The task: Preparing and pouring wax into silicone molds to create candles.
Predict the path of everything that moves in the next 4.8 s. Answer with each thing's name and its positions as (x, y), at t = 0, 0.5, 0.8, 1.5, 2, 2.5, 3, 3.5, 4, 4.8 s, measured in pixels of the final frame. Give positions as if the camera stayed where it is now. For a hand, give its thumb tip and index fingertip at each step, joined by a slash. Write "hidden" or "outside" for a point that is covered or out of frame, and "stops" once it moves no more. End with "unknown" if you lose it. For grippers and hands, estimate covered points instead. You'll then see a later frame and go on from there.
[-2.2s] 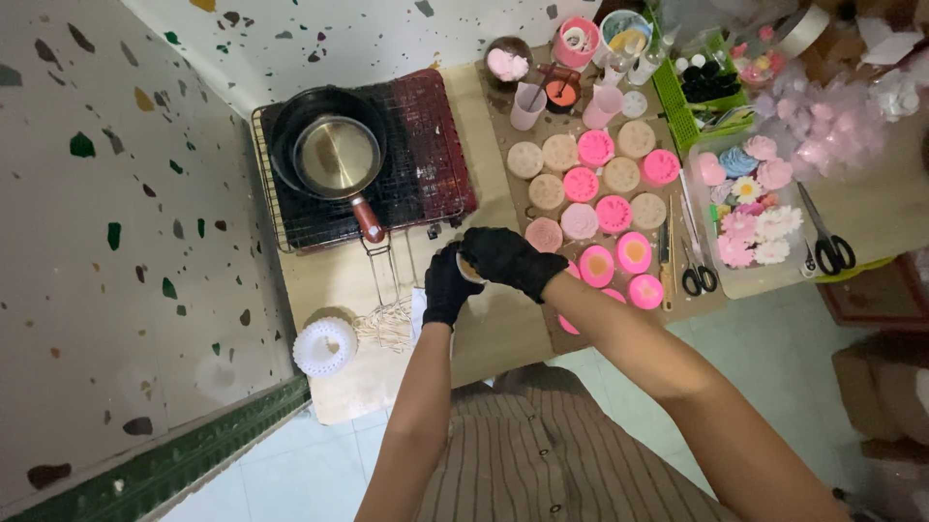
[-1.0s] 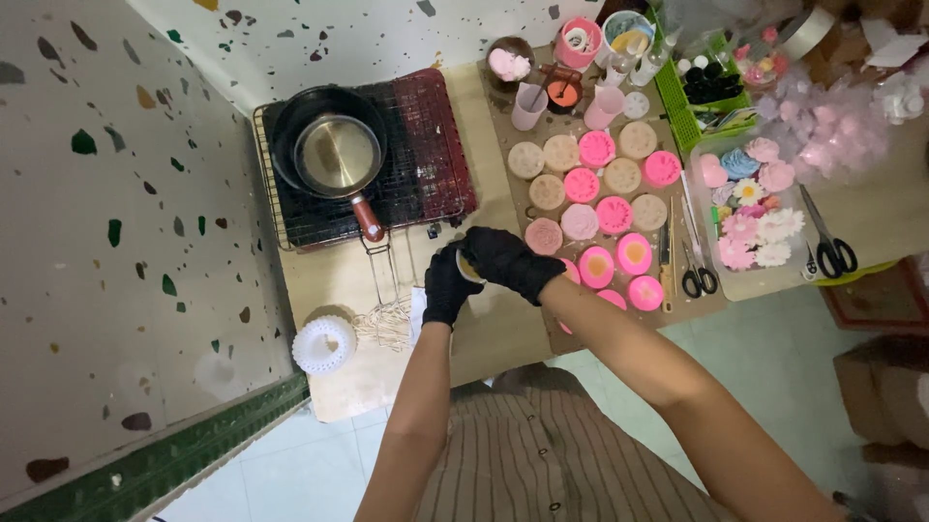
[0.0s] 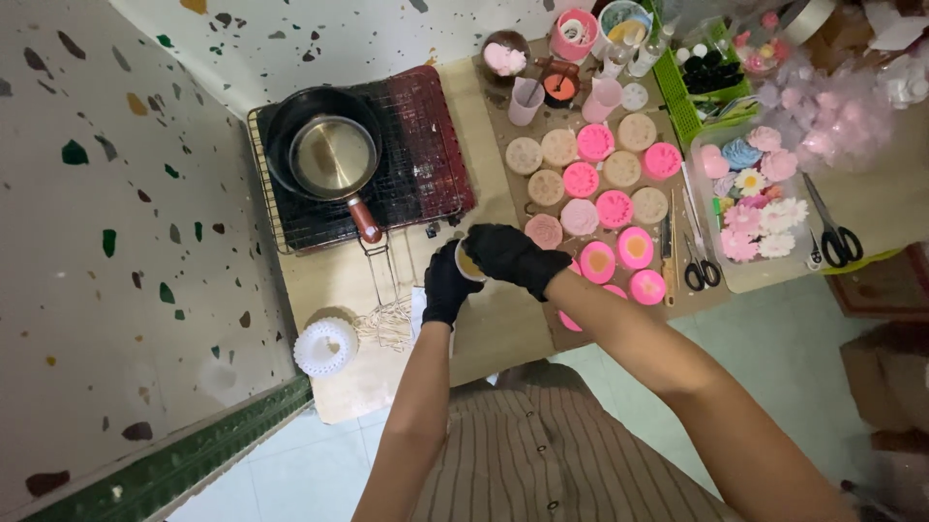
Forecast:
right hand: (472, 262)/(471, 253) (478, 263)/(474, 254) (500, 265)/(489, 256) (538, 274)/(516, 252) (485, 266)/(478, 261) (477, 265)/(473, 260) (477, 260)/(477, 256) (475, 262)/(473, 257) (482, 267)/(482, 260) (477, 270)/(473, 262)

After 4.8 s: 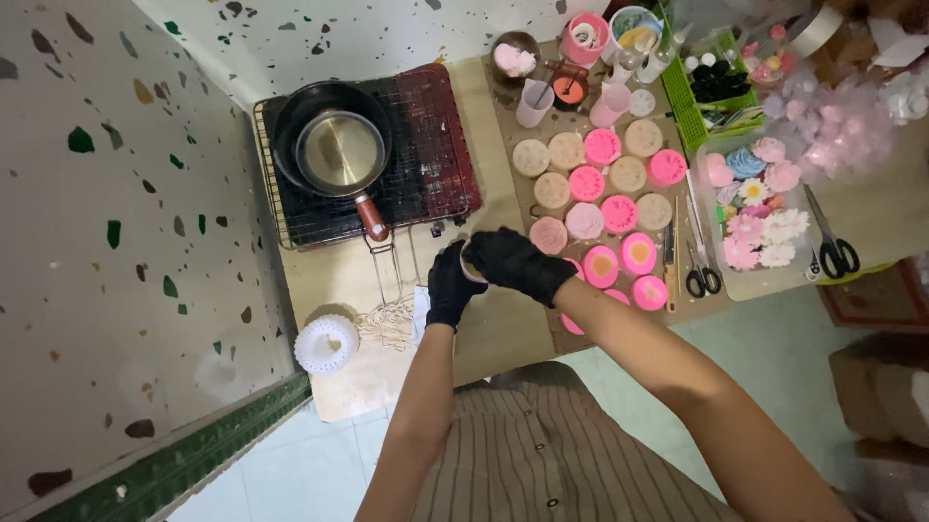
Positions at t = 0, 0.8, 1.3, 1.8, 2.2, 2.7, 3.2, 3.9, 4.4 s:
large translucent plastic pouring cup: (472, 262) (474, 262) (474, 261) (480, 257) (478, 256) (482, 257) (486, 254) (497, 246) (493, 246)
long metal stirring spoon: hidden hidden hidden (513, 255) (518, 264) (699, 119) (653, 116) (671, 126) (671, 126)
left hand: (486, 279)/(465, 238) (485, 283)/(465, 239) (486, 284)/(471, 240) (487, 279)/(468, 236) (492, 284)/(465, 235) (502, 274)/(473, 236) (513, 263)/(468, 237) (529, 250)/(480, 230) (525, 250)/(474, 232)
right hand: (480, 269)/(477, 261) (478, 266)/(476, 257) (482, 264)/(475, 254) (550, 300)/(532, 277) (557, 321)/(538, 291) (724, 143)/(719, 134) (661, 128)/(662, 127) (564, 72)/(574, 68) (550, 87)/(549, 90)

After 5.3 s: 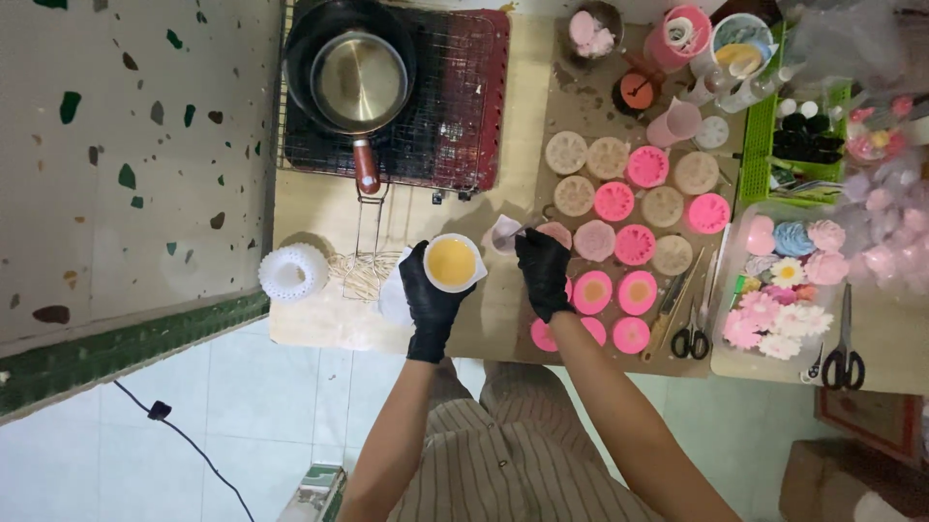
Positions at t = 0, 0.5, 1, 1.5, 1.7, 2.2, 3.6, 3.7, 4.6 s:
large translucent plastic pouring cup: (451, 262) (466, 250) (473, 242) (472, 242) (471, 240) (468, 236) (464, 227) stops
slim metal spoon: (515, 232) (520, 236) (522, 238) (536, 237) (539, 237) (542, 241) (547, 240) stops
left hand: (476, 282)/(427, 244) (483, 265)/(430, 239) (479, 258)/(432, 234) (478, 260)/(432, 229) (474, 258)/(429, 227) (471, 256)/(424, 222) (463, 244)/(419, 206) stops
right hand: (520, 235)/(522, 243) (533, 245)/(529, 247) (534, 235)/(529, 222) (560, 250)/(552, 232) (563, 251)/(556, 234) (565, 255)/(561, 237) (571, 256)/(568, 237) stops

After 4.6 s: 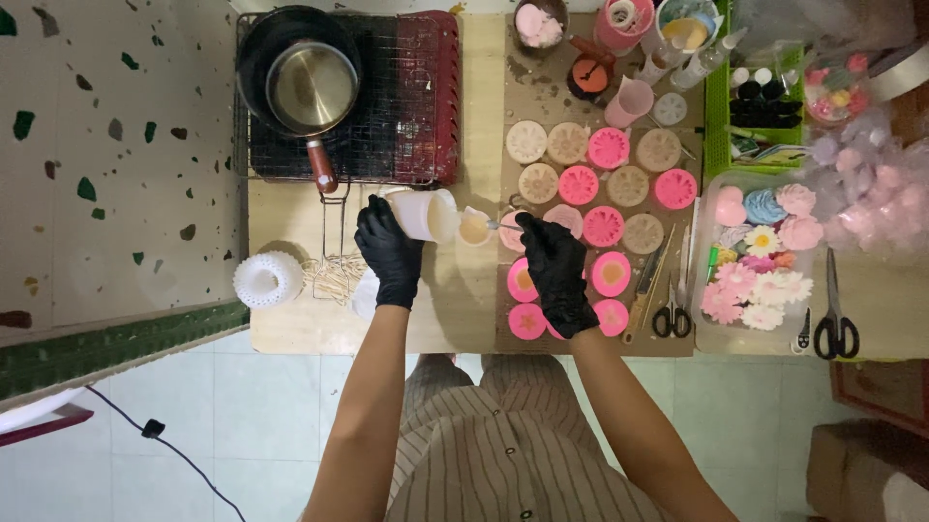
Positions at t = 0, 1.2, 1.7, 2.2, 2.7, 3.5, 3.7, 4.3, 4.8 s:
large translucent plastic pouring cup: (424, 215) (433, 235) (434, 241) (435, 243) (438, 234) stops
slim metal spoon: (504, 226) (493, 235) (496, 241) (518, 241) (671, 292) (550, 225) (524, 236) (664, 266) hidden
left hand: (425, 234)/(378, 196) (464, 247)/(424, 228) (464, 251)/(413, 227) (460, 251)/(408, 233) (452, 272)/(432, 263) (476, 285)/(458, 264) (467, 285)/(465, 273) (439, 299)/(441, 288) (471, 285)/(475, 276)
right hand: (528, 235)/(523, 217) (523, 277)/(506, 249) (523, 290)/(507, 258) (553, 287)/(552, 262) (643, 314)/(648, 302) (577, 249)/(566, 232) (577, 247)/(561, 235) (655, 297)/(663, 285) (707, 300)/(709, 292)

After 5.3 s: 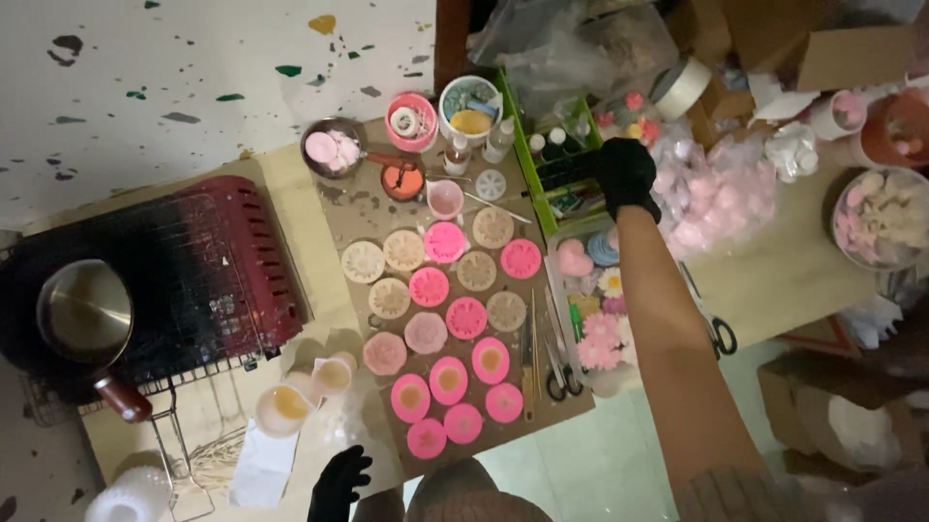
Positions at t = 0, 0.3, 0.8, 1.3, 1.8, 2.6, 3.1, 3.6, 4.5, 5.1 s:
small red dye bottle: hidden hidden (578, 224) (359, 376) (266, 465) (305, 472) (297, 475) (292, 462) (238, 418) (243, 412)
left hand: (354, 458)/(363, 442) (353, 452)/(362, 436) (353, 429)/(367, 411) (291, 430)/(312, 402) (278, 488)/(247, 452) (306, 479)/(307, 455) (304, 476)/(310, 453) (281, 483)/(286, 450) (257, 418)/(239, 421) (247, 411)/(244, 412)
right hand: (611, 152)/(614, 156) (603, 158)/(608, 160) (577, 235)/(576, 239) (374, 367)/(380, 370) (286, 431)/(297, 443) (314, 464)/(335, 475) (311, 485)/(298, 453) (317, 450)/(317, 452) (353, 440)/(347, 418) (342, 442)/(343, 419)

